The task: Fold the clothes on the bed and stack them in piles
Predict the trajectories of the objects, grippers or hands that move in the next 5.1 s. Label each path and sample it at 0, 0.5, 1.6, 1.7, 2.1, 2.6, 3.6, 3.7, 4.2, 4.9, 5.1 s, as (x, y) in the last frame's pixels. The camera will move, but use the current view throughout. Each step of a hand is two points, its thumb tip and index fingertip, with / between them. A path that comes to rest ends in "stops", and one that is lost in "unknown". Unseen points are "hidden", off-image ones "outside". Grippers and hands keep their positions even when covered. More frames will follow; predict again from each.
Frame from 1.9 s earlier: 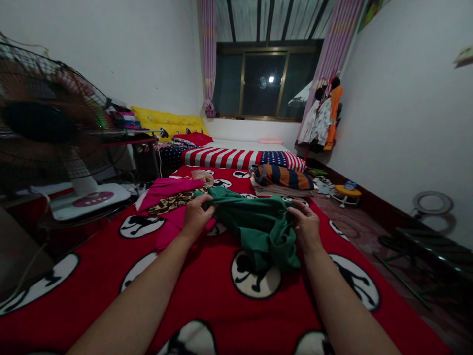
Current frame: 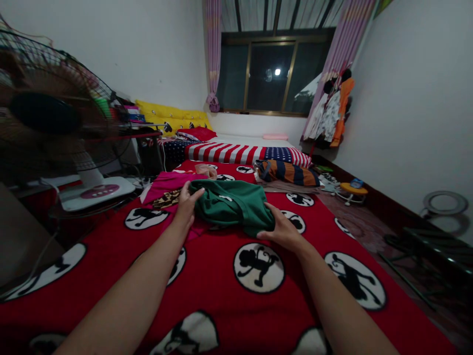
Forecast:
green T-shirt: (235, 206) (271, 208) (251, 204) (251, 206) (247, 213) (249, 216) (247, 167) (244, 175) (246, 194) (256, 203) (256, 203)
left hand: (204, 189)/(195, 181) (208, 190)/(207, 179) (193, 183)/(198, 184) (191, 186)/(192, 184) (206, 191)/(202, 182) (216, 214)/(214, 198) (227, 145)/(219, 120) (227, 151)/(219, 128) (221, 207)/(215, 193) (221, 182)/(221, 181) (223, 191)/(220, 197)
right hand: (259, 233)/(264, 204) (337, 198)/(325, 191) (326, 202)/(329, 202) (324, 204)/(332, 203) (281, 209)/(283, 203) (276, 221)/(273, 214) unknown

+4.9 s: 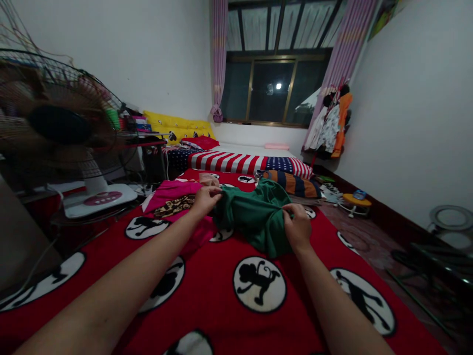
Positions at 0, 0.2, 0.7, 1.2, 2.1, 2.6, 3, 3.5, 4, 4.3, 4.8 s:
green T-shirt: (257, 215) (257, 216) (255, 212) (246, 236) (242, 255) (247, 258) (254, 257) stops
left hand: (222, 194)/(222, 192) (224, 203)/(221, 209) (224, 212)/(224, 212) (164, 184)/(164, 198) (209, 210)/(208, 205) (185, 229)/(186, 228) (249, 226)/(251, 218) (260, 232)/(255, 219) (260, 232)/(256, 220) unknown
right hand: (288, 211)/(285, 210) (292, 213)/(291, 212) (283, 221)/(286, 222) (336, 216)/(326, 217) (296, 223)/(297, 227) unknown

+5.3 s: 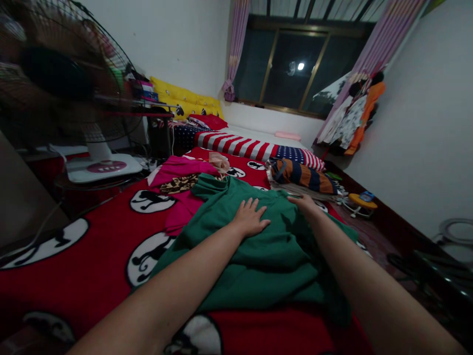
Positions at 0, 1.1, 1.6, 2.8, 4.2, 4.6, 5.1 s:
green T-shirt: hidden (245, 239) (243, 240) (249, 244) stops

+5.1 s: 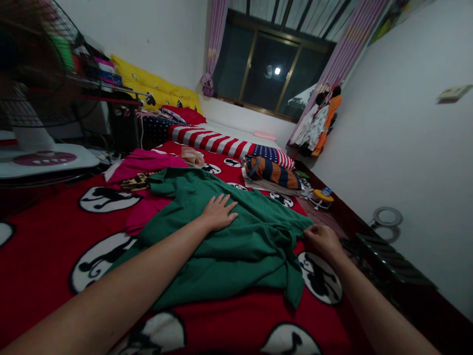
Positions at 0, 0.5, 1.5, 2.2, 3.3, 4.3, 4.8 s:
left hand: (238, 213)/(236, 202) (238, 214)/(237, 202) (223, 173)/(220, 161) (203, 237)/(201, 239) (153, 252)/(153, 254) (228, 205)/(223, 192) (225, 207)/(220, 194)
right hand: (307, 230)/(307, 234) (291, 204)/(290, 203) (262, 187)/(267, 179) (292, 229)/(289, 225) (308, 238)/(299, 257) (263, 207)/(268, 199) (266, 209)/(272, 203)

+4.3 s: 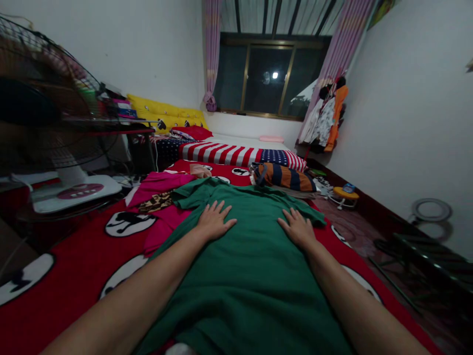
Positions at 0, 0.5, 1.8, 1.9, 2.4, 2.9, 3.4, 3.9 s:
green T-shirt: (248, 254) (249, 257) (251, 256) (250, 257) (237, 260) (228, 260) stops
left hand: (239, 219)/(234, 205) (237, 220)/(231, 208) (238, 221)/(232, 208) (238, 220)/(232, 208) (220, 206)/(221, 204) (195, 205)/(184, 196) (178, 190)/(180, 187) (191, 188)/(187, 180)
right hand: (277, 217)/(281, 207) (280, 218)/(286, 211) (279, 218)/(285, 213) (273, 218)/(280, 214) (252, 223)/(257, 214) (252, 223)/(257, 214) unknown

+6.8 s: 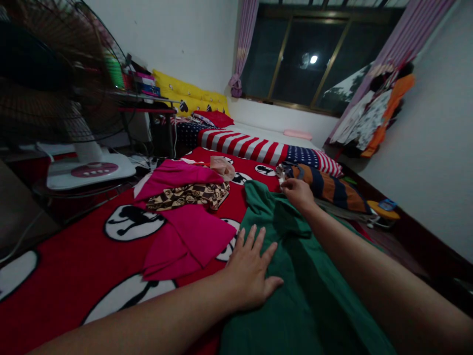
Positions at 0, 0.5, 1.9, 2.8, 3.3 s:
green T-shirt: (296, 266) (293, 256) (294, 293) (297, 286) (298, 300)
right hand: (285, 189)/(280, 187) (269, 184)/(272, 189) (289, 228)/(290, 211) (369, 254)/(376, 262) (328, 200)/(324, 201)

